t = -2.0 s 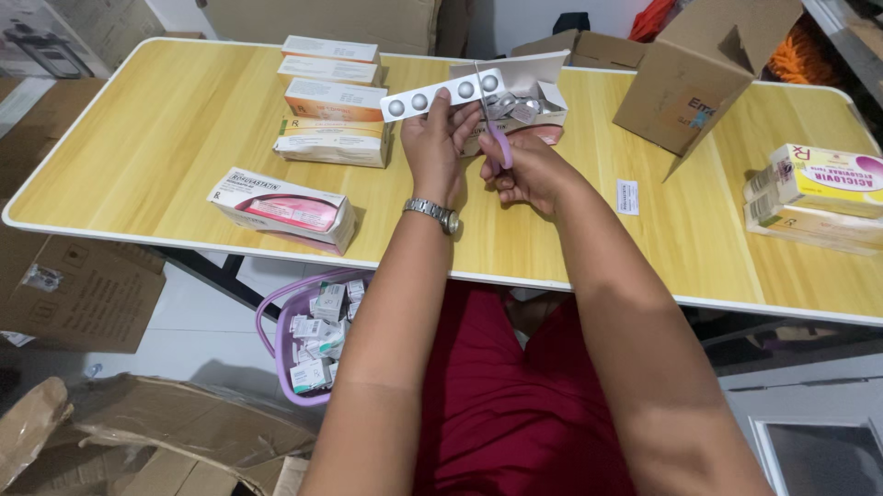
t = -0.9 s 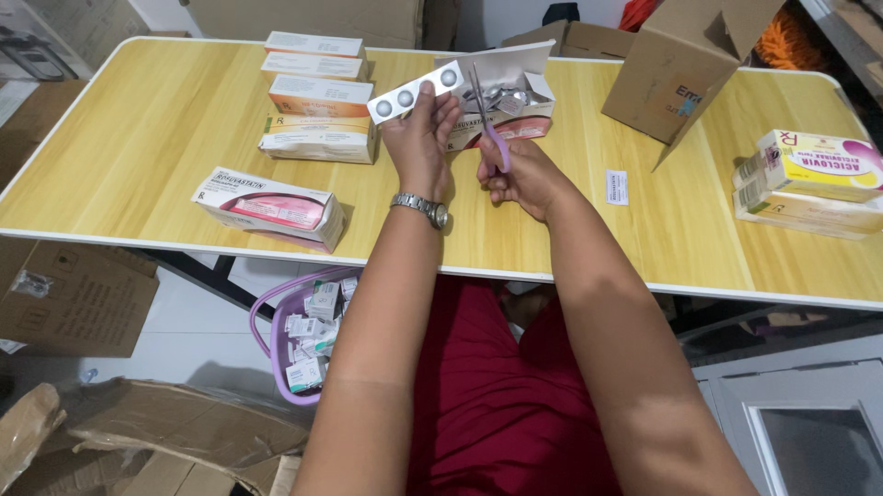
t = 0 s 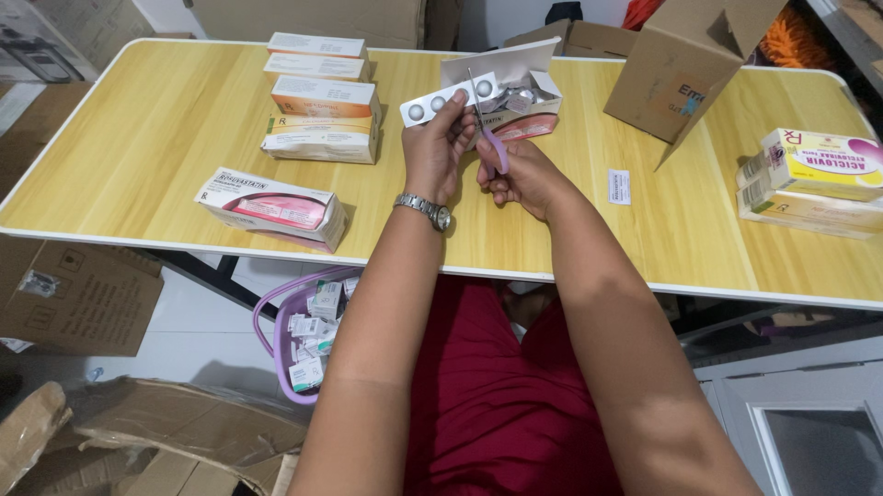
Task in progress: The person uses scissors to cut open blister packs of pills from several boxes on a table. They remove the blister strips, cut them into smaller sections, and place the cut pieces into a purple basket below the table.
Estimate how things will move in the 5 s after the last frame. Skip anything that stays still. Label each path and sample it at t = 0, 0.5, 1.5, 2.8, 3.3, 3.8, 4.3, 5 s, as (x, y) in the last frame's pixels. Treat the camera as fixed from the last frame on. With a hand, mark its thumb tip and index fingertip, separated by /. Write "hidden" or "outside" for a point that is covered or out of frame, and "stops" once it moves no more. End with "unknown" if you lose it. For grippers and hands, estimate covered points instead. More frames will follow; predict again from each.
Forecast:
purple-handled scissors: (490, 134) (491, 132) (481, 139) (489, 137) (489, 133) (488, 136) (488, 139) (527, 113)
narrow single-row blister strip: (448, 99) (454, 93) (441, 89) (462, 95) (439, 84) (472, 94) (462, 95) hidden
left hand: (458, 98)/(461, 102) (445, 93)/(453, 89) (428, 91)/(434, 86) (451, 94)/(433, 88) (424, 89)/(419, 83) (455, 94)/(453, 88) (457, 94)/(454, 88) (488, 108)/(493, 81)
right hand: (481, 140)/(486, 170) (482, 138)/(490, 167) (476, 151)/(484, 173) (477, 144)/(491, 173) (484, 143)/(490, 170) (482, 144)/(490, 173) (477, 150)/(490, 176) (509, 122)/(503, 148)

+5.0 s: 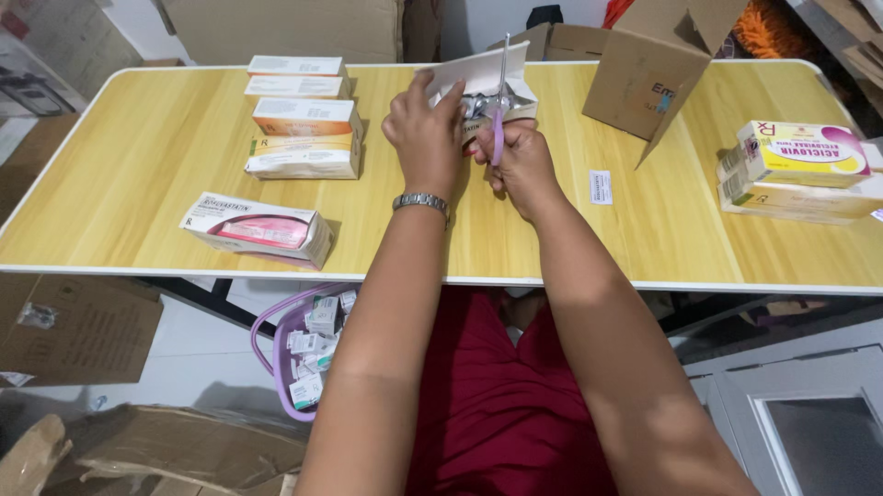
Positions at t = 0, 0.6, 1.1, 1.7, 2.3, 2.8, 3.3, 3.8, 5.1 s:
purple-handled scissors: (499, 118) (592, 140) (546, 162) (471, 75) (469, 80) (563, 92) (558, 89) (553, 91) (541, 101)
white and pink Rosuvastatin box: (487, 101) (483, 113) (484, 120) (465, 128) (465, 128) (488, 128) (493, 132) (488, 140) (487, 143)
small white paper slip: (600, 187) (570, 193) (547, 198) (451, 117) (443, 126) hidden hidden hidden hidden
left hand: (461, 116)/(463, 89) (467, 139)/(437, 87) (468, 145)/(418, 102) (474, 154)/(422, 108) (470, 162)/(431, 100) (465, 160)/(442, 110) (466, 159)/(453, 125) (445, 124)/(422, 100) (454, 124)/(461, 113)
right hand: (482, 129)/(478, 154) (586, 158)/(620, 132) (555, 188)/(573, 160) (468, 114)/(486, 74) (468, 107)/(481, 71) (531, 114)/(561, 93) (530, 122)/(566, 82) (524, 118)/(553, 93) (518, 132)/(546, 98)

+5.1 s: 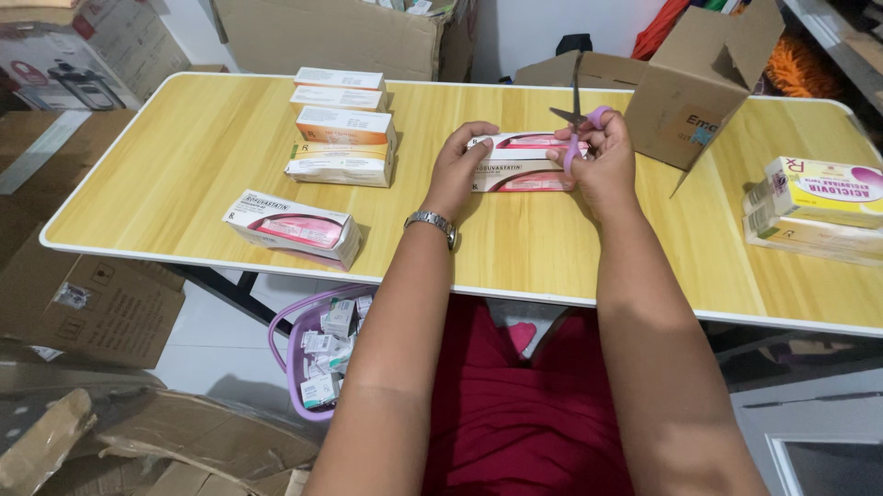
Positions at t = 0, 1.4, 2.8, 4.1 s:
purple-handled scissors: (577, 125) (604, 135) (518, 177) (533, 177)
white and pink Rosuvastatin box: (521, 161) (523, 167) (533, 188) (707, 217)
left hand: (490, 142)/(498, 132) (487, 154)/(494, 149) (506, 185)/(494, 176) (276, 201)/(249, 178)
right hand: (552, 153)/(581, 122) (567, 149)/(591, 128) (532, 201)/(545, 153) (516, 203)/(529, 155)

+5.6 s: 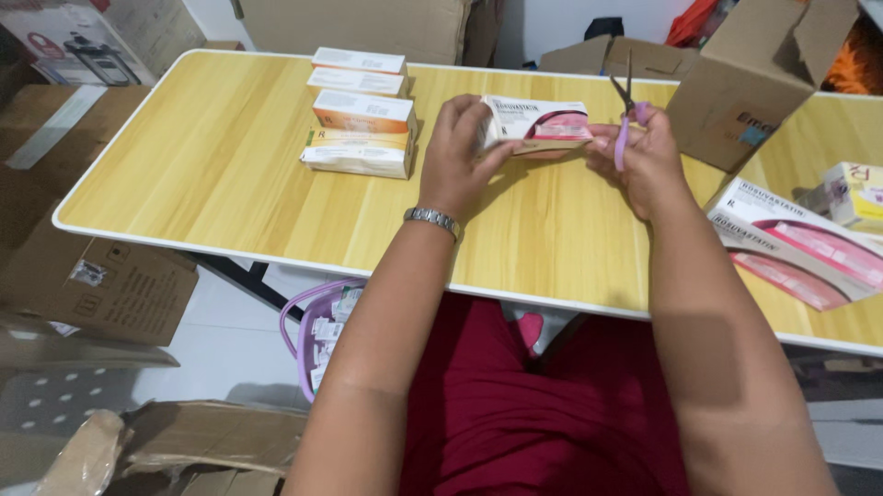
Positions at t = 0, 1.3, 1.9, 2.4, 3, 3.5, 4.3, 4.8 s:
purple-handled scissors: (628, 114) (639, 134) (604, 188) hidden hidden (608, 189) stops
white and pink Rosuvastatin box: (535, 127) (503, 118) (477, 169) (509, 144) (519, 151) (517, 135) (516, 135) (486, 134)
stack of silver blister packs: hidden hidden hidden hidden hidden hidden (509, 141) (480, 134)
left hand: (517, 145)/(487, 105) (471, 114)/(434, 83) (426, 112)/(454, 105) (459, 118)/(450, 96) (498, 146)/(476, 72) (512, 160)/(509, 86) (474, 141)/(470, 95) (424, 99)/(438, 105)
right hand: (602, 142)/(629, 117) (616, 153)/(652, 149) (599, 207)/(596, 190) (564, 176)/(580, 134) (541, 180)/(562, 160) (540, 177)/(550, 134) (579, 102)/(575, 103) (518, 144)/(532, 125)

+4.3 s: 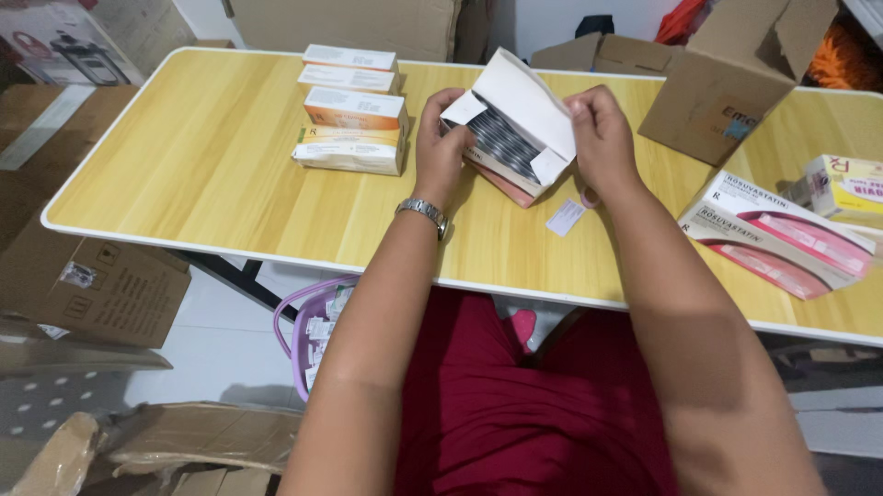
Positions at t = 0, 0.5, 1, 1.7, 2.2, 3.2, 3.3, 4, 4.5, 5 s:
white and pink Rosuvastatin box: (509, 132) (479, 131) (494, 117) (520, 120) (538, 130) (558, 129) (560, 127) (504, 82) (502, 93) (489, 69)
stack of silver blister packs: (502, 141) (472, 132) (491, 131) hidden hidden hidden hidden (573, 134) (561, 173) (542, 153)
left hand: (468, 140)/(464, 95) (418, 99)/(432, 105) (432, 109)/(440, 84) (510, 143)/(524, 113) (541, 187)/(557, 169) (521, 194)/(526, 141) (526, 197)/(537, 147) (441, 133)/(443, 76) (468, 142)/(438, 90) (478, 136)/(456, 136)
right hand: (570, 102)/(567, 103) (511, 143)/(525, 125) (534, 150)/(537, 132) (516, 168)/(525, 121) (545, 158)/(541, 138) (560, 132)/(546, 114) (559, 130)/(542, 124) (563, 154)/(565, 114) (572, 193)/(555, 148) (534, 179)/(544, 134)

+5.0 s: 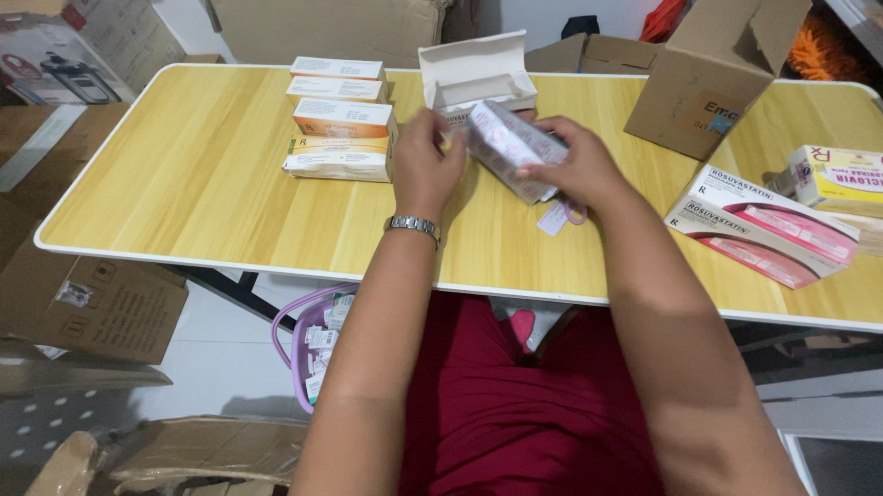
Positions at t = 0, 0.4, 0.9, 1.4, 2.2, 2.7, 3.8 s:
purple-handled scissors: (575, 212) (575, 212) (574, 181) (596, 181) (588, 105) (496, 140) (543, 129)
stack of silver blister packs: (513, 150) (500, 167) (492, 177) stops
silver ten-pill blister pack: hidden (473, 162) (458, 135) (447, 118) (476, 134) (490, 143) (495, 7)
left hand: (463, 135)/(441, 135) (492, 164)/(448, 129) (470, 157)/(433, 114) (451, 138)/(454, 139) (460, 152)/(470, 148) (479, 153)/(481, 151) (497, 71)/(479, 36)
right hand: (521, 176)/(529, 130) (535, 146)/(543, 142) (568, 194)/(607, 189) (584, 209)/(619, 203) (611, 130)/(604, 125) (526, 168)/(526, 147) (526, 161)/(523, 174)

